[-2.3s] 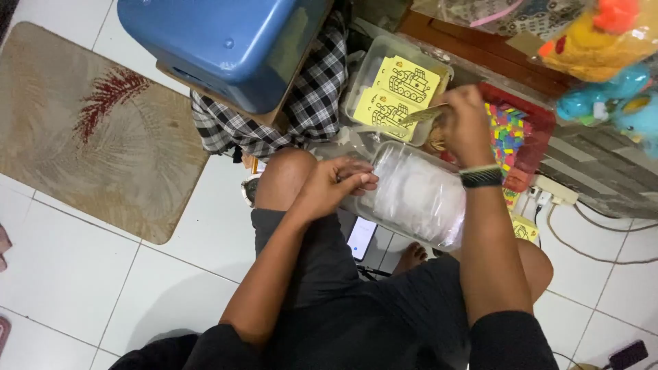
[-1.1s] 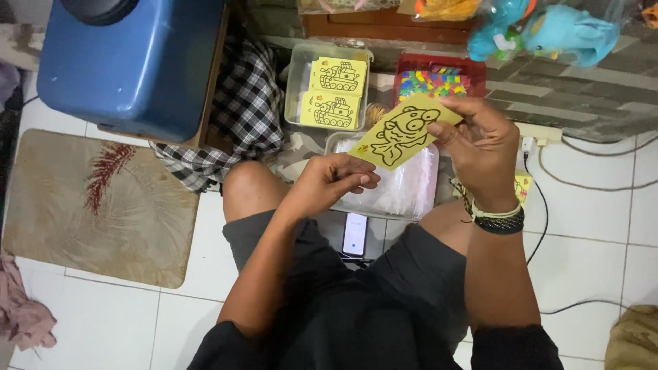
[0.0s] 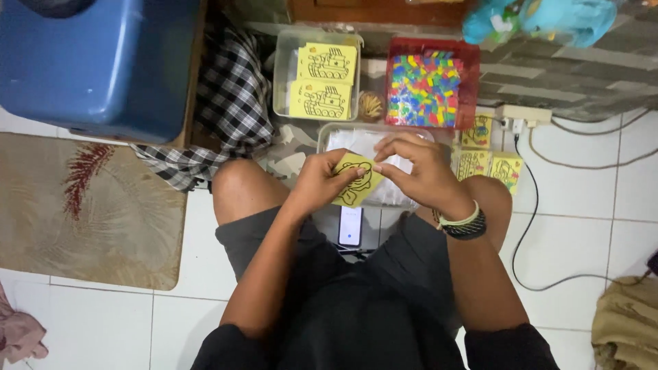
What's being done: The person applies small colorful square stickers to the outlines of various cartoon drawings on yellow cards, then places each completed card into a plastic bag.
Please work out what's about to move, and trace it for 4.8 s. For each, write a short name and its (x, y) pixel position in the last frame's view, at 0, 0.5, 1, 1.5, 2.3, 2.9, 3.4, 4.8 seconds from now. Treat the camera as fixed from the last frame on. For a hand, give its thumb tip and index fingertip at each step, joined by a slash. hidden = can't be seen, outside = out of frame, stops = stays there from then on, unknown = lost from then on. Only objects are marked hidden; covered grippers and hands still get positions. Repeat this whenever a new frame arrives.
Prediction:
yellow fish drawing card: (356, 179) (345, 180) (341, 179) (345, 171) (331, 167) (338, 173) (344, 176) (334, 174)
clear plastic bag: (356, 178) (347, 179) (343, 178) (346, 170) (332, 166) (340, 168) (345, 174) (335, 172)
strip of colorful stickers: hidden hidden hidden (454, 99) (406, 141) (385, 131) (359, 153) (343, 162)
left hand: (362, 174)/(360, 170) (349, 173)/(347, 171) (346, 169)/(341, 170) (347, 161)/(342, 160) (335, 156)/(331, 153) (340, 170)/(341, 157) (346, 173)/(349, 160) (335, 171)/(337, 157)
right hand: (376, 166)/(376, 162) (432, 99)/(433, 95) (438, 117)/(431, 112) (467, 100)/(470, 87) (421, 145)/(425, 144) (379, 128)/(380, 127) (362, 147)/(356, 144) (360, 141)/(356, 139)

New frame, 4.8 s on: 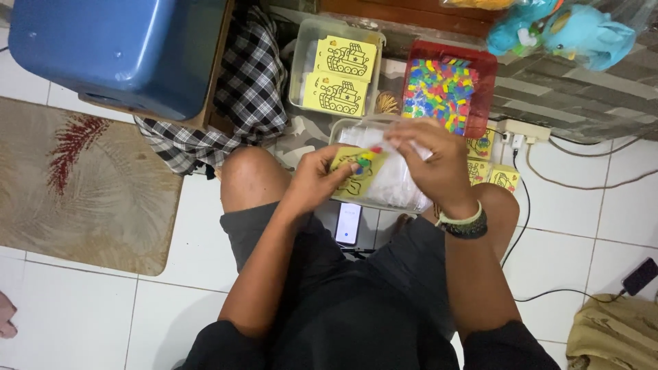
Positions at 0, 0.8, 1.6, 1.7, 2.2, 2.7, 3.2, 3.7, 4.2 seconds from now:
yellow fish drawing card: (355, 173) (334, 168) (341, 167) (341, 167) (358, 171) (382, 191) (380, 190) (375, 189) (387, 181)
clear plastic bag: (356, 171) (335, 166) (342, 166) (342, 166) (359, 170) (387, 184) (381, 186) (377, 187) (387, 179)
strip of colorful stickers: (365, 161) (341, 157) (350, 158) (351, 158) (367, 164) (392, 189) (391, 188) (386, 187) hidden
small wooden stick: hidden hidden (386, 109) (388, 108) (441, 106) (449, 151) (407, 173) hidden hidden
left hand: (356, 170)/(359, 156) (333, 164)/(332, 155) (341, 162)/(339, 156) (342, 161)/(340, 155) (357, 166)/(354, 160) (378, 190)/(385, 177) (380, 192)/(384, 177) (376, 189)/(378, 174) (386, 187)/(390, 164)
right hand: (389, 141)/(386, 139) (389, 125)/(386, 124) (388, 109)/(389, 107) (390, 107)/(388, 104) (454, 99)/(452, 101) (454, 153)/(453, 151) (403, 170)/(405, 171) (436, 168)/(462, 130) (418, 173)/(417, 172)

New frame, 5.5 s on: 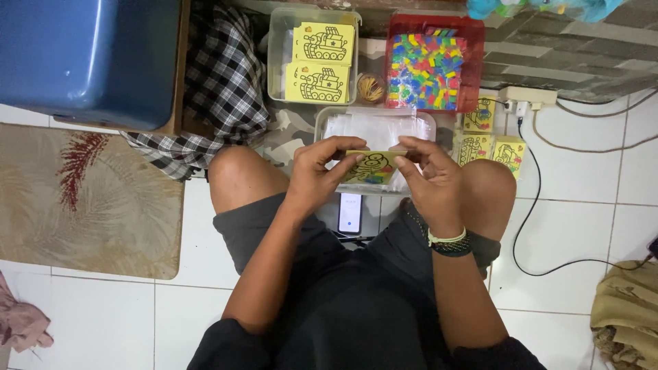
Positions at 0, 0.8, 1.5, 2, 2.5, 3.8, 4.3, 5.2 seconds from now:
yellow fish drawing card: (372, 168) (367, 174) (362, 162) (466, 151) (499, 203) (498, 199) hidden hidden
clear plastic bag: (372, 166) (367, 173) (362, 161) (467, 150) (500, 202) (498, 199) hidden hidden
strip of colorful stickers: (380, 176) (379, 184) (374, 178) (476, 173) (500, 216) (503, 208) hidden hidden
clear plastic bag: hidden hidden hidden hidden hidden hidden (345, 161) (368, 182)
left hand: (361, 156)/(366, 144) (353, 171)/(352, 160) (346, 153)/(339, 149) (355, 175)/(350, 137) (345, 190)/(347, 152) (349, 170)/(358, 163) (344, 167)/(342, 157) (361, 188)/(367, 174)
right hand: (394, 159)/(402, 140) (396, 156)/(395, 154) (385, 159)/(389, 157) (501, 159)/(501, 163) (515, 212)/(518, 209) (497, 223)/(501, 220) (512, 156)/(509, 153) (370, 168)/(372, 158)

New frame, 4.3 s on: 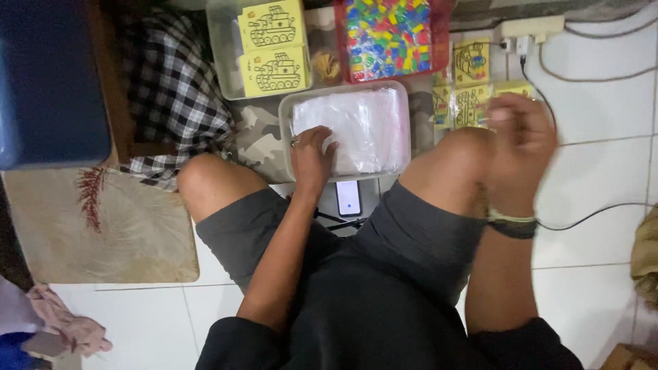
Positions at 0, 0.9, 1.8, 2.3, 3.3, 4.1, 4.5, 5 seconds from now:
yellow tank drawing card: (273, 72) (273, 72) (273, 72) (273, 72) (287, 61) (356, 117) (384, 114) (367, 136)
clear plastic bag: (334, 139) (341, 164) (336, 154) (324, 157) (315, 156) (334, 171) (343, 173) (349, 171)
left hand: (334, 146)/(330, 135) (336, 172)/(340, 155) (334, 174)/(334, 163) (320, 178)/(319, 167) (312, 180)/(312, 171) (322, 173)/(322, 161) (330, 181)/(331, 168) (334, 179)/(337, 165)
right hand: (500, 105)/(497, 102) (340, 149)/(339, 138) (344, 169)/(346, 167) (318, 79)/(317, 66) (313, 53)/(311, 43) (384, 112)/(397, 122) (414, 111)/(424, 123) (398, 127)/(407, 132)

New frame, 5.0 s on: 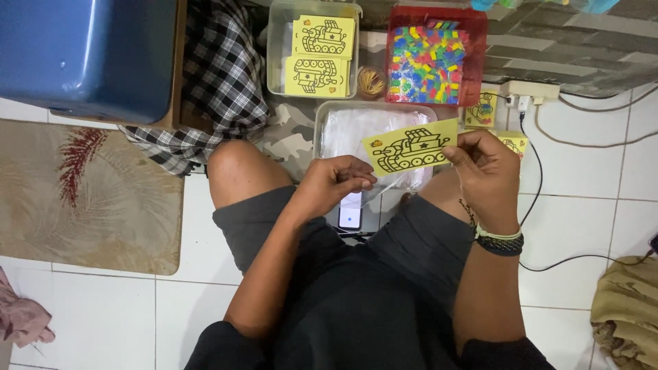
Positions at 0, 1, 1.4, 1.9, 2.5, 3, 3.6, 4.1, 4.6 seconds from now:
yellow tank drawing card: (412, 147) (379, 176) (362, 186) (354, 176) (347, 177) (343, 176) (343, 165) (354, 167) (357, 168)
clear plastic bag: (382, 178) (380, 178) (364, 185) (355, 175) (349, 177) (345, 175) (346, 164) (358, 162) (360, 163)
strip of colorful stickers: hidden hidden hidden hidden hidden (430, 77) (442, 100) (412, 124) (381, 147)
left hand: (367, 183)/(372, 171) (375, 184)/(377, 175) (371, 178)/(374, 164) (349, 175)/(351, 166) (346, 177)/(348, 173) (343, 174)/(342, 169) (341, 164)/(338, 153) (348, 171)/(350, 159) (348, 173)/(351, 160)
right hand: (443, 144)/(449, 150) (404, 157)/(403, 156) (377, 178)/(380, 170) (441, 91)/(442, 95) (422, 90)/(416, 88) (435, 74)/(435, 71) (450, 106)/(454, 99) (410, 132)/(418, 116) (389, 143)/(388, 134)

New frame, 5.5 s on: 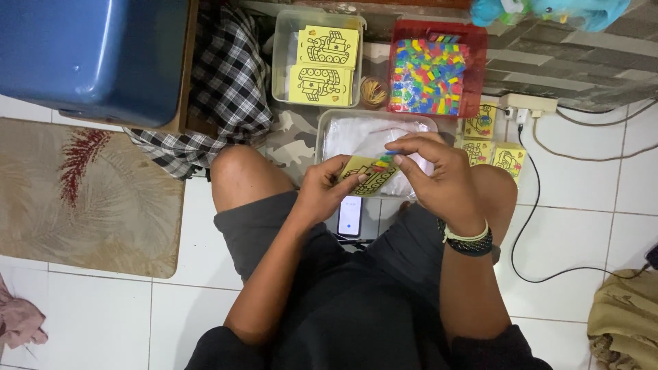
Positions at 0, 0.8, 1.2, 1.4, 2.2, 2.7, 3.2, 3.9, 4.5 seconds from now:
yellow tank drawing card: (367, 176) (363, 179) (364, 178) (362, 174) (365, 176) (356, 178) (338, 175) (320, 173) (315, 179)
clear plastic bag: (369, 173) (364, 177) (365, 176) (363, 172) (365, 173) (355, 175) (339, 173) (320, 170) (316, 177)
strip of colorful stickers: (381, 163) (378, 177) (375, 182) (374, 177) (358, 187) (350, 191) (333, 192) (314, 192) (310, 198)
left hand: (363, 180)/(364, 165) (362, 172)/(365, 155) (360, 169)/(364, 155) (355, 165)/(358, 149) (354, 149)/(355, 141) (338, 157)/(334, 131) (325, 161)/(304, 116) (309, 159)/(315, 144) (308, 164)/(312, 148)
right hand: (393, 158)/(389, 148) (386, 161)/(386, 159) (389, 154)/(390, 143) (391, 153)/(409, 114) (391, 161)/(387, 163) (380, 157)/(373, 166) (366, 146)/(361, 157) (389, 107)/(374, 95) (376, 90)/(375, 80)

